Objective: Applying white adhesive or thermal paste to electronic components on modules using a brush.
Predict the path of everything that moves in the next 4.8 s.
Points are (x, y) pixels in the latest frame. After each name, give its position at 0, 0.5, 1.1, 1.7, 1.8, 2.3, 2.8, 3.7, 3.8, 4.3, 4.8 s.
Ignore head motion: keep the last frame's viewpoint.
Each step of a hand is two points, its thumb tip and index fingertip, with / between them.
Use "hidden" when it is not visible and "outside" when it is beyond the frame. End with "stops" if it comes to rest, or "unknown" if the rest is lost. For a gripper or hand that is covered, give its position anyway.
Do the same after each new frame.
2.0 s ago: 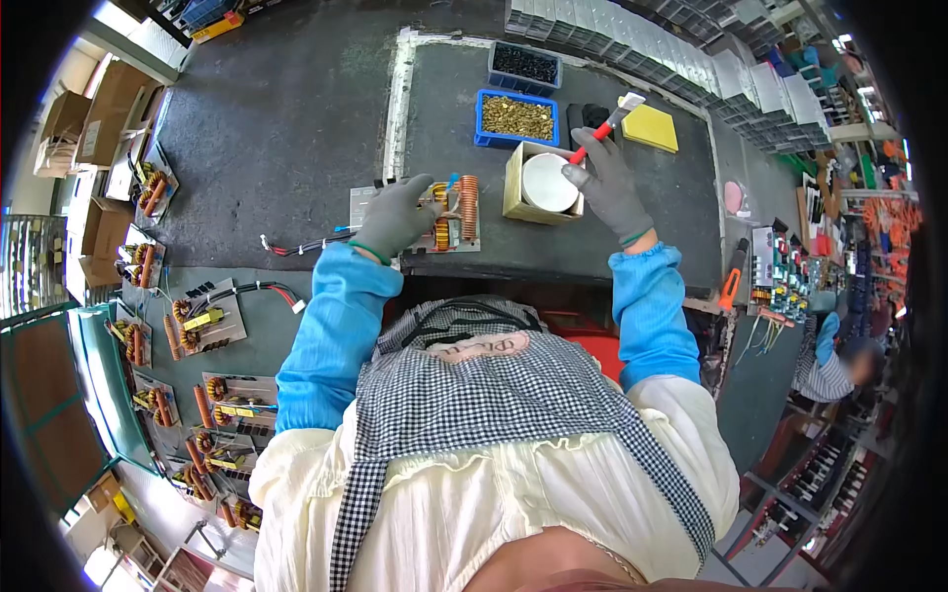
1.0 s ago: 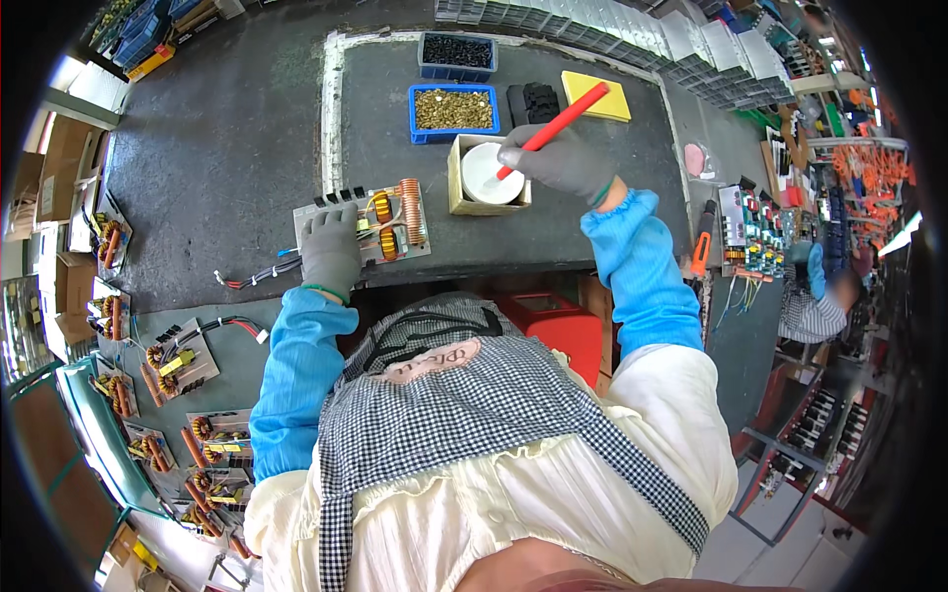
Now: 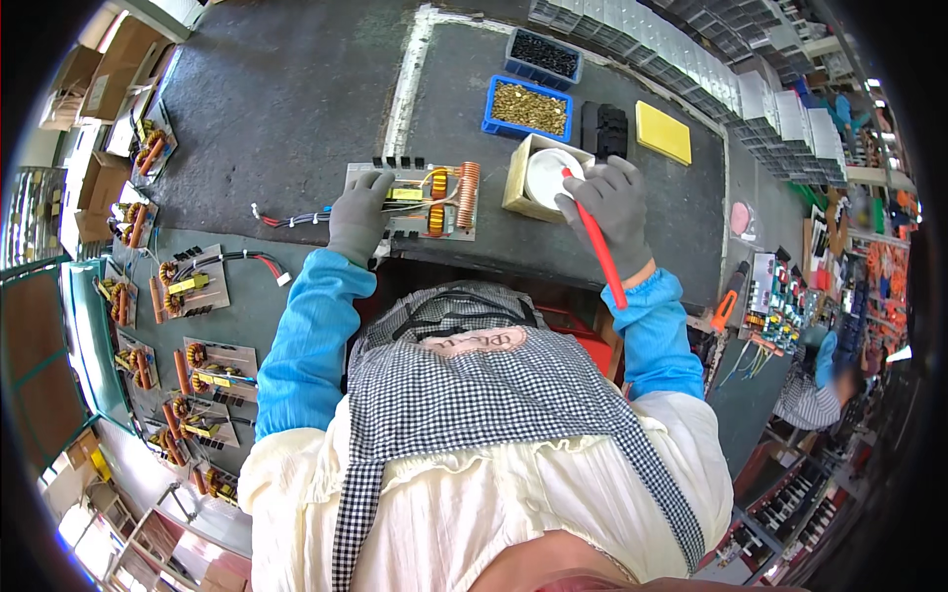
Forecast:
red-handled brush: (592, 232) (574, 172) (468, 139) (456, 146) (458, 142) (436, 144) (439, 139) (442, 117) (465, 112) (517, 148) (480, 161)
circuit board with coils and wires: (413, 200) (418, 218) (426, 215) (426, 214) (426, 213) (427, 216) (427, 214) (423, 216) (421, 216) (417, 217) (412, 219)
left hand: (383, 210)/(391, 177) (400, 218)/(406, 189) (405, 219)/(412, 190) (402, 223)/(412, 190) (403, 219)/(412, 191) (404, 222)/(417, 190) (403, 222)/(415, 193) (405, 225)/(411, 202) (407, 225)/(409, 196) (406, 218)/(387, 195) (405, 229)/(382, 198)
right hand: (564, 199)/(570, 187) (525, 160)/(525, 141) (427, 170)/(435, 166) (420, 176)/(429, 168) (422, 169)/(431, 161) (408, 164)/(416, 156) (406, 168)/(415, 161) (393, 148)/(403, 140) (407, 134)/(415, 124) (455, 146)/(464, 136) (416, 170)/(427, 160)

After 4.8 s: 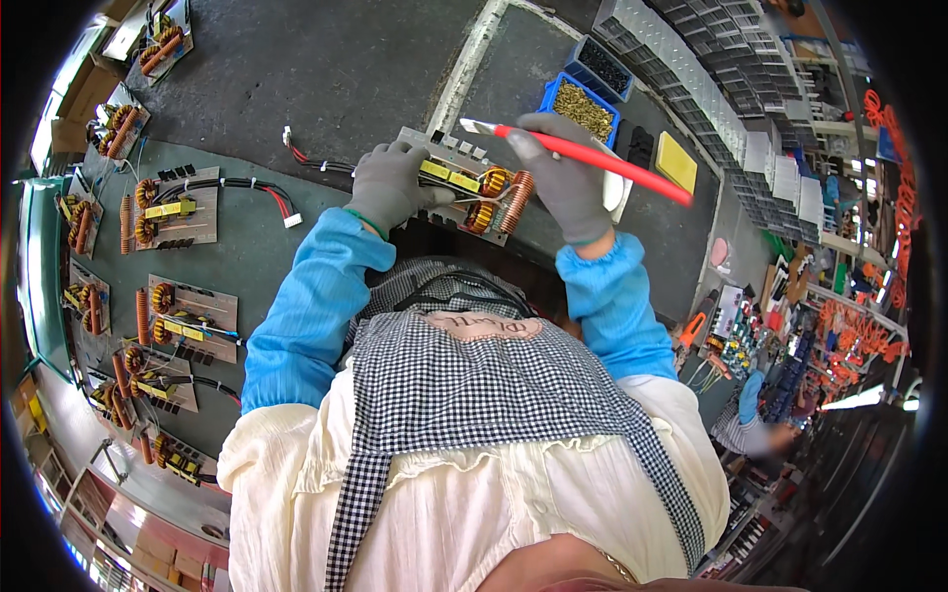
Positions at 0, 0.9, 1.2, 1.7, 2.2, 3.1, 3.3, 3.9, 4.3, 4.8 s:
red-handled brush: (578, 152) (503, 123) (496, 120) (618, 122) (648, 189) (679, 197) (664, 189) (635, 182) (578, 156) (443, 188)
left hand: (443, 193)/(423, 156) (438, 198)/(426, 161) (441, 199)/(426, 164) (450, 189)/(431, 155) (464, 162)/(436, 155) (390, 138)/(395, 134) (346, 116)/(344, 126) (254, 153)/(260, 132) (189, 324)/(186, 304) (358, 567)/(356, 581)
right hand: (512, 139)/(520, 133) (448, 130)/(456, 124) (449, 130)/(457, 126) (556, 98)/(556, 96) (626, 163)/(623, 152) (661, 175)/(658, 162) (638, 167)/(637, 152) (608, 165)/(605, 151) (550, 154)/(534, 130) (416, 203)/(394, 176)

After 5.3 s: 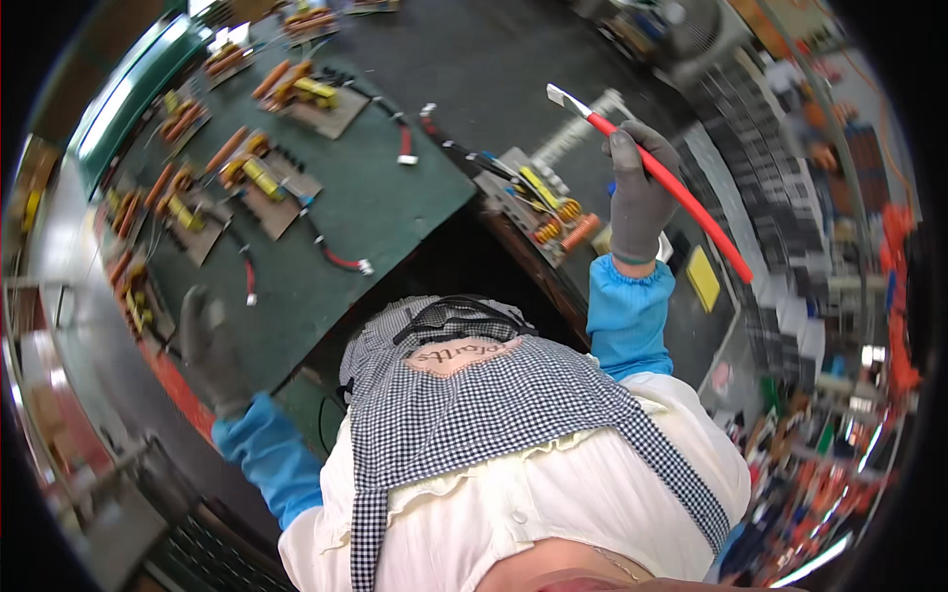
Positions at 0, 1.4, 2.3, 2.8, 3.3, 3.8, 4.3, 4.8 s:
red-handled brush: (655, 169) (640, 160) (679, 289) (654, 206) (613, 187) (626, 193) (619, 204) (605, 217)
left hand: (218, 311)/(200, 292) (540, 205)/(543, 177) (547, 196)/(538, 173) (537, 195)/(542, 176) (559, 201)/(543, 184) (558, 201)/(544, 184) (551, 198)/(543, 184) (545, 197)/(544, 185)
right hand: (617, 135)/(623, 126) (599, 152)/(606, 156) (666, 264)/(681, 258) (616, 190)/(618, 201) (582, 189)/(588, 198) (589, 188)/(591, 199) (581, 200)/(587, 206) (569, 206)/(577, 212)

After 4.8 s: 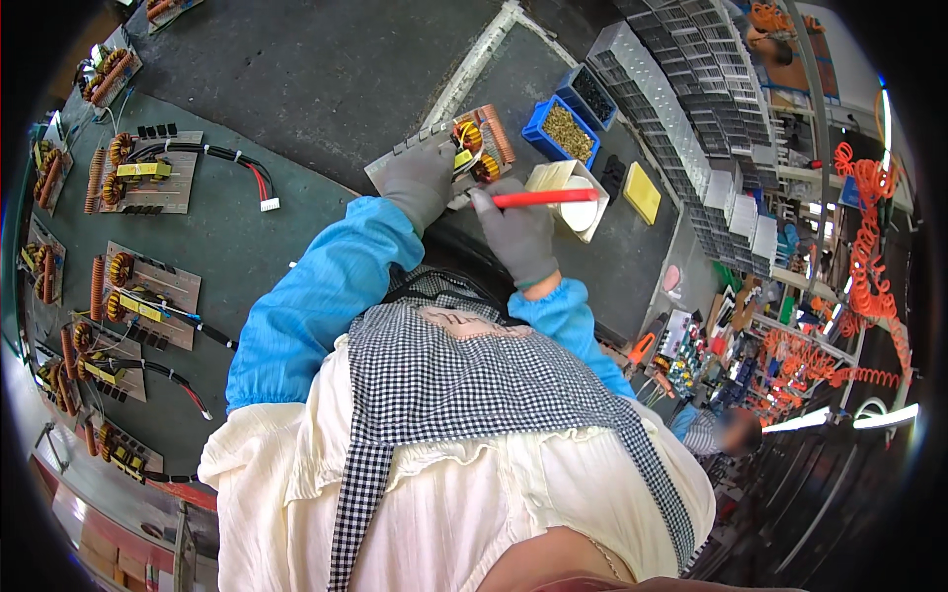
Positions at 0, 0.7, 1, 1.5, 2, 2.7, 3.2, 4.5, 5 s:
red-handled brush: (526, 198) (538, 220) (536, 224) (513, 219) (633, 243) (697, 280) (699, 276) (703, 295) (703, 300)
circuit board with coils and wires: (440, 166) (440, 162) (440, 164) (440, 166) (431, 150) (418, 102) (389, 105) (596, 23) (593, 14)
left hand: (447, 175)/(443, 157) (443, 175)/(443, 158) (443, 177)/(441, 158) (443, 182)/(446, 150) (428, 157)/(430, 146) (429, 77)/(392, 74) (403, 78)/(373, 73) (579, 14)/(598, 10) outside
right hand: (479, 194)/(491, 196) (483, 208)/(493, 213) (476, 210)/(486, 215) (464, 212)/(474, 213) (597, 213)/(597, 212) (697, 258)/(691, 249) (702, 259)/(696, 249) (700, 275)/(699, 274) (705, 278)/(701, 277)

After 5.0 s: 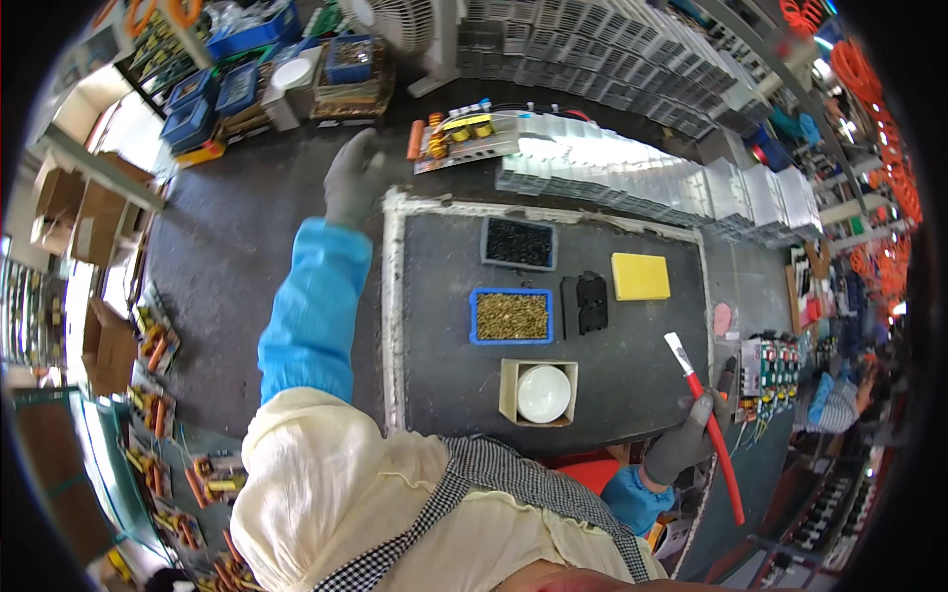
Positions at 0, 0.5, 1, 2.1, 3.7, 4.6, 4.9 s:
red-handled brush: (711, 425) (703, 362) (681, 400) (594, 435) (472, 385) (434, 379) (417, 380)
circuit board with coils and wires: (219, 481) (222, 478) (232, 464) (365, 419) (394, 438) stops
left hand: (381, 157)/(372, 134) (236, 461)/(219, 461) (221, 465)/(216, 452) (368, 413)/(376, 385) (425, 424)/(428, 406) stops
right hand: (705, 401)/(707, 391) (695, 346)/(684, 333) (666, 380)/(666, 357) (569, 419)/(571, 412) (431, 399)/(439, 393) (412, 401)/(420, 391) (399, 407)/(402, 396)

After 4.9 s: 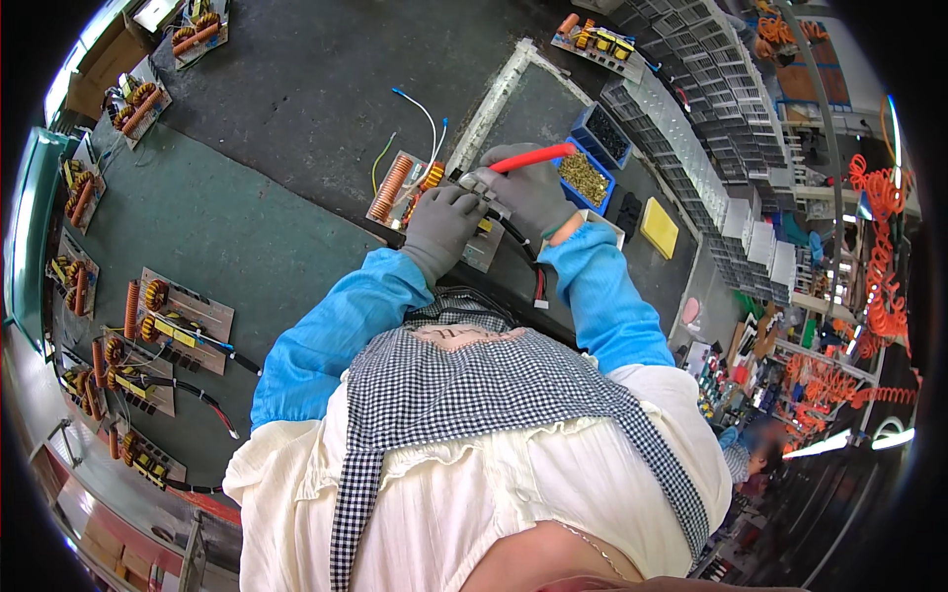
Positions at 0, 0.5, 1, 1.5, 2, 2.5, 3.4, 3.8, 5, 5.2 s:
red-handled brush: (518, 161) (523, 161) (525, 148) (511, 141) (655, 287) (634, 317) (550, 226) (538, 225) (503, 237) (504, 228)
left hand: (466, 224)/(484, 205) (465, 224)/(483, 205) (466, 224)/(484, 206) (467, 225)/(483, 205) (455, 227)/(477, 195) (460, 223)/(480, 192) (451, 216)/(454, 197) (450, 219)/(460, 191) (451, 224)/(459, 191) (446, 215)/(460, 191)
right hand: (481, 178)/(486, 172) (477, 178)/(485, 178) (479, 160)/(486, 155) (471, 165)/(477, 159) (625, 255)/(632, 258) (616, 287)/(632, 278) (494, 227)/(498, 233) (488, 228)/(492, 233) (453, 232)/(463, 230) (455, 228)/(463, 233)

